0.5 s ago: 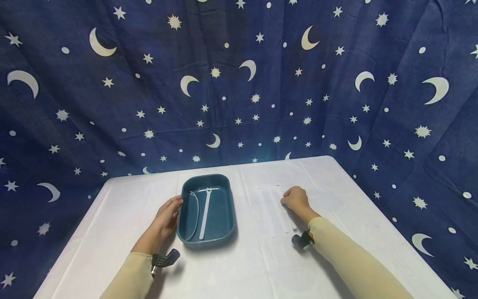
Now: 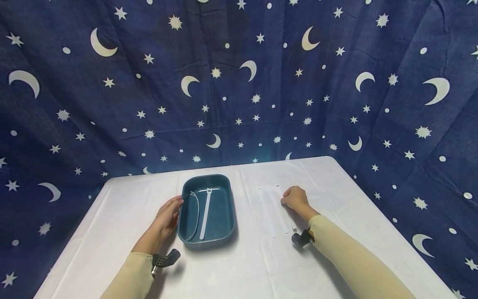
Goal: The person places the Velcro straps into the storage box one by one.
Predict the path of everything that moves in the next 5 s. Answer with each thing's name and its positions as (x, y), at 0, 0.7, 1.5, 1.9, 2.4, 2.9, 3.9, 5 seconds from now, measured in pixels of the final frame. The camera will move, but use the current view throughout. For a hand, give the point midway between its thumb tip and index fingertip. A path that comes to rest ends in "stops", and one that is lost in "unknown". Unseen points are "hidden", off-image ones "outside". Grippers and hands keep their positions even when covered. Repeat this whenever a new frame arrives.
white Velcro strap: (287, 208) (286, 209) (285, 208) (285, 206) (281, 205) (273, 200) (249, 196) (222, 204)
right hand: (286, 201) (286, 200) (286, 200) (287, 200) (283, 200) (275, 195) (251, 189) (222, 195)

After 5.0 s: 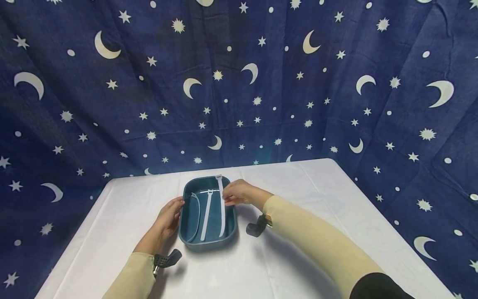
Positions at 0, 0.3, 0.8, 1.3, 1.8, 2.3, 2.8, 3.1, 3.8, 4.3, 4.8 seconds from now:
white Velcro strap: (223, 205) (220, 207) (217, 213) (212, 211) (211, 214) stops
right hand: (223, 197) (219, 197) (215, 202) (213, 206) (212, 210) (212, 211) (213, 210) (212, 211) (235, 166) (274, 163) (281, 185)

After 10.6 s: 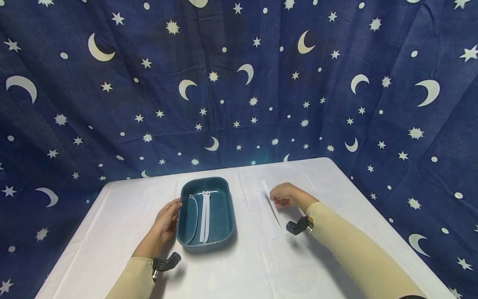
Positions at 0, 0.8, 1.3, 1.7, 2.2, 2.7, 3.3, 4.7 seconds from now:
white Velcro strap: (271, 203) (266, 200) (259, 197) (251, 194) (238, 195) (226, 199) (217, 205) (211, 215)
right hand: (273, 198) (269, 191) (261, 189) (252, 187) (239, 189) (227, 194) (217, 197) (214, 208)

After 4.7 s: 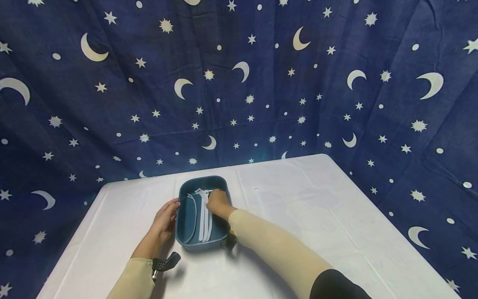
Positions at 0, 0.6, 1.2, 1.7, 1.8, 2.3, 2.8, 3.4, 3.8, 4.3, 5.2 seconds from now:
right hand: (212, 207) (212, 209) (207, 204) (246, 183) (254, 184) (265, 201) stops

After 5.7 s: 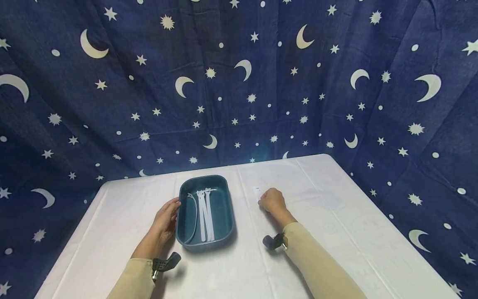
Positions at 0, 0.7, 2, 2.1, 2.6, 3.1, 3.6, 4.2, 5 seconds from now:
white Velcro strap: (263, 211) (262, 203) (249, 198) (245, 197) (233, 198) (224, 199) (215, 200) (211, 208) (210, 211)
right hand: (263, 204) (263, 203) (251, 195) (247, 195) (233, 194) (226, 197) (216, 198) (213, 202) (212, 208)

